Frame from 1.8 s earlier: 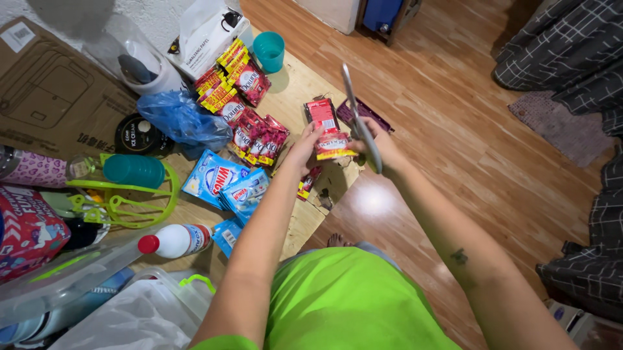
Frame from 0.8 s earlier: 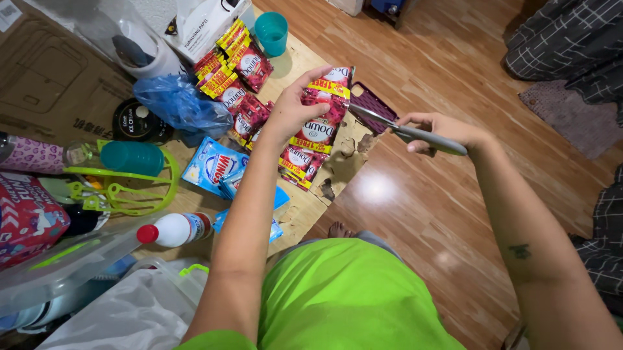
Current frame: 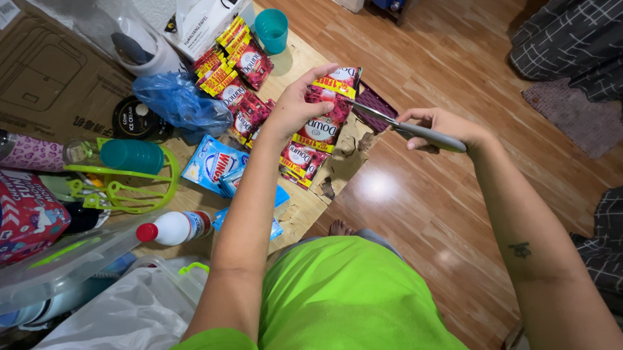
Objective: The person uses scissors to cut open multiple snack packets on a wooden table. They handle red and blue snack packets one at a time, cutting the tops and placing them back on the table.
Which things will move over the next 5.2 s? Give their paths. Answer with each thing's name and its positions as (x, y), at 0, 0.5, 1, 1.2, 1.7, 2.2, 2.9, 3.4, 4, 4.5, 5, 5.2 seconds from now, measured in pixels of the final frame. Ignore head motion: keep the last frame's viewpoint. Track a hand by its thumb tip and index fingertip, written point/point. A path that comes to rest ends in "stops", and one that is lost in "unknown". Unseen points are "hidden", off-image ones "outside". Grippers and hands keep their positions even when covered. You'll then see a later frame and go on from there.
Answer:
grey-handled scissors: (399, 125) (398, 126) (393, 127) (392, 126) (394, 123) (396, 124) (397, 126) (393, 127) (387, 129) (392, 104) (377, 105) (375, 105)
red Downy sachet strip: (328, 112) (332, 116) (335, 117) (334, 117) (330, 115) (333, 117) (338, 118) (340, 121) (344, 121) (332, 119) (338, 117) (334, 113)
left hand: (333, 110)/(338, 68) (340, 115)/(346, 71) (341, 117)/(348, 73) (341, 117)/(347, 75) (335, 106)/(340, 78) (335, 111)/(339, 77) (342, 116)/(345, 77) (344, 119)/(346, 79) (346, 125)/(349, 83) (333, 123)/(335, 81) (328, 141)/(331, 100) (311, 138)/(307, 104)
right hand: (407, 148)/(396, 129) (404, 148)/(392, 129) (397, 148)/(387, 128) (395, 147)/(385, 128) (398, 145)/(389, 128) (400, 143)/(392, 130) (401, 145)/(393, 132) (397, 147)/(390, 132) (390, 148)/(385, 135) (391, 116)/(381, 112) (361, 115)/(362, 120) (360, 119)/(362, 123)

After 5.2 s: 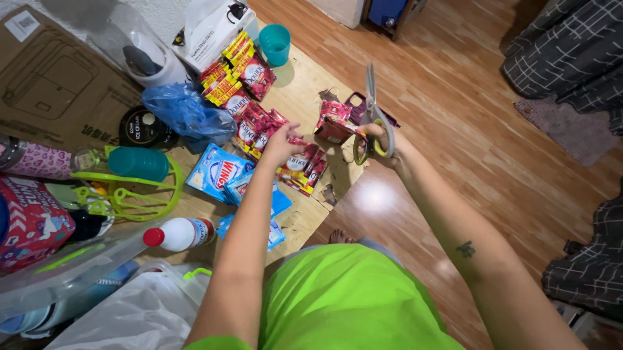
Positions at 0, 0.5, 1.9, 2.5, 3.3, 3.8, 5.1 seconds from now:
grey-handled scissors: (374, 115) (364, 120) (409, 136) (405, 136) (404, 139) stops
red Downy sachet strip: (335, 122) (331, 122) (330, 126) (335, 129) (337, 131) (340, 134) (343, 137)
left hand: (312, 146)/(309, 114) (316, 117)/(318, 125) (331, 123)/(329, 78) (337, 126)/(336, 79) (338, 128)/(340, 84) (344, 130)/(348, 88) (345, 133)/(352, 96)
right hand: (360, 128)/(361, 132) (352, 140)/(352, 125) (414, 155)/(405, 140) (410, 157)/(401, 140) (410, 160)/(401, 144) stops

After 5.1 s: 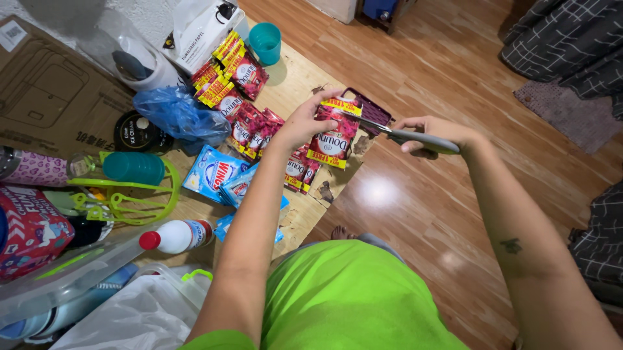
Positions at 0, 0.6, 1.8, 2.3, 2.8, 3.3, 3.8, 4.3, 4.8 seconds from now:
grey-handled scissors: (393, 131) (389, 135) (386, 137) (396, 96) (366, 95) (362, 99) (361, 105) (360, 125) (389, 132)
red Downy sachet strip: (336, 132) (338, 134) (339, 121) (339, 101) (340, 116) (339, 122) (339, 123) (338, 129) (312, 89)
left hand: (338, 128)/(343, 90) (341, 132)/(347, 96) (340, 132)/(347, 93) (335, 128)/(341, 97) (321, 137)/(321, 101) (301, 138)/(297, 108) (315, 110)/(328, 118) (344, 115)/(347, 102) (311, 99)/(314, 56)
right hand: (401, 150)/(392, 138) (394, 153)/(385, 140) (390, 156)/(382, 141) (382, 115)/(390, 92) (354, 115)/(364, 85) (352, 119)/(359, 89) (351, 123)/(356, 94) (355, 139)/(353, 113) (387, 152)/(379, 131)

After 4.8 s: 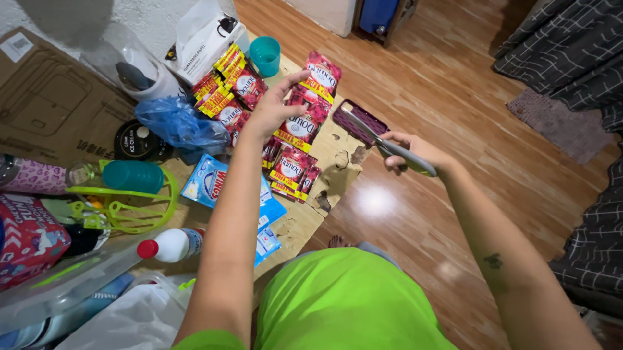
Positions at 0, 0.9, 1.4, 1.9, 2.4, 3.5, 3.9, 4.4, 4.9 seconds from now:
grey-handled scissors: (386, 144) (385, 140) (383, 140) (378, 140) (374, 139) (369, 144) (384, 143) (362, 120) (333, 129)
red Downy sachet strip: (310, 103) (321, 96) (319, 97) (321, 107) (322, 112) (325, 125) (305, 130) (319, 162) (288, 138)
left hand: (309, 112)/(312, 72) (313, 117)/(318, 73) (316, 116)/(322, 70) (320, 123)/(328, 78) (323, 127)/(331, 83) (328, 137)/(335, 93) (313, 130)/(313, 90) (324, 162)/(332, 132) (292, 119)/(289, 117)
right hand: (384, 163)/(376, 143) (387, 161)/(377, 139) (385, 161)/(377, 141) (381, 160)/(374, 141) (376, 160)/(369, 141) (367, 161)/(363, 147) (378, 159)/(373, 140) (342, 124)/(342, 127) (318, 147)/(329, 127)

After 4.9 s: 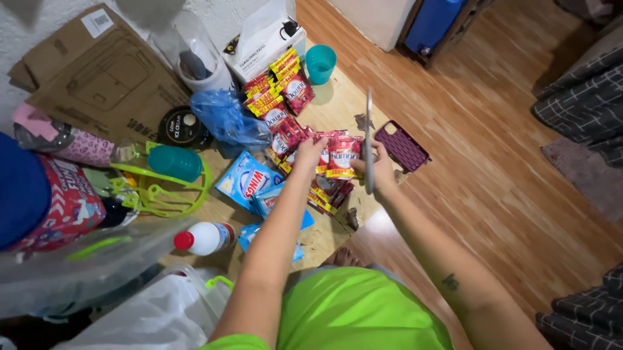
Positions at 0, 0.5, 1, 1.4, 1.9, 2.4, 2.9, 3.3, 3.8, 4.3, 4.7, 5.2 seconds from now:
grey-handled scissors: (369, 146) (367, 141) (377, 149) (378, 154) (381, 157) (371, 182) (369, 185) (367, 182) (390, 151) (393, 146) (390, 153) (379, 180)
red Downy sachet strip: (336, 154) (304, 124) (305, 131) (304, 136) stops
stack of red Downy sachets: (330, 194) (330, 194) (330, 194) (330, 194) (330, 194) (338, 188) (342, 195) (342, 193) (342, 89) (335, 97) (342, 118) (342, 118)
left hand: (332, 129)/(327, 126) (321, 115)/(306, 88) (314, 121)/(297, 98) (325, 153)/(322, 112) (326, 154)/(327, 121) (339, 188)/(318, 172) (345, 197)/(321, 177) (348, 194)/(330, 175) (361, 89)/(344, 54) (347, 100)/(332, 71) (330, 133)/(320, 115) (288, 189)/(254, 170)
right hand: (351, 161)/(365, 142) (354, 149)/(369, 136) (364, 154)/(377, 145) (366, 161)/(377, 151) (367, 163)/(379, 153) (357, 182)/(369, 180) (357, 181)/(366, 179) (355, 178)/(364, 177) (378, 154)/(387, 151) (381, 152)/(390, 145) (378, 158)/(386, 149) (369, 188)/(376, 175)

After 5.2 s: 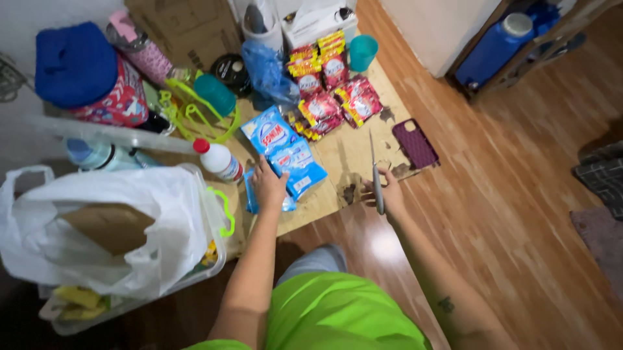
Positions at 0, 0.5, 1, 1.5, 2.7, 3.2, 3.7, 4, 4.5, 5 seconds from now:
grey-handled scissors: (376, 175) (364, 188) (314, 231) (321, 207) (448, 118) (476, 142) (463, 148) (479, 149) (432, 140) (416, 132)
blue Wings sachet strip: (265, 194) (263, 227) (273, 246) (292, 232) (387, 118) (390, 151) (374, 164) (384, 164) (356, 150) (351, 135)
left hand: (289, 172)/(259, 151) (258, 211)/(235, 213) (279, 218)/(282, 218) (273, 196)/(283, 195) (324, 138)/(302, 102) (303, 138)/(303, 101) (312, 159)/(314, 151) (315, 176)/(308, 165) (334, 137)/(336, 130) (344, 128)/(343, 105)
right hand: (365, 181)/(373, 171) (353, 195)/(360, 184) (305, 243)/(306, 211) (307, 224)/(314, 201) (423, 119)/(429, 112) (455, 137)/(466, 129) (446, 142)/(453, 138) (461, 140)/(464, 137) (412, 144)/(421, 134) (399, 141)/(411, 127)

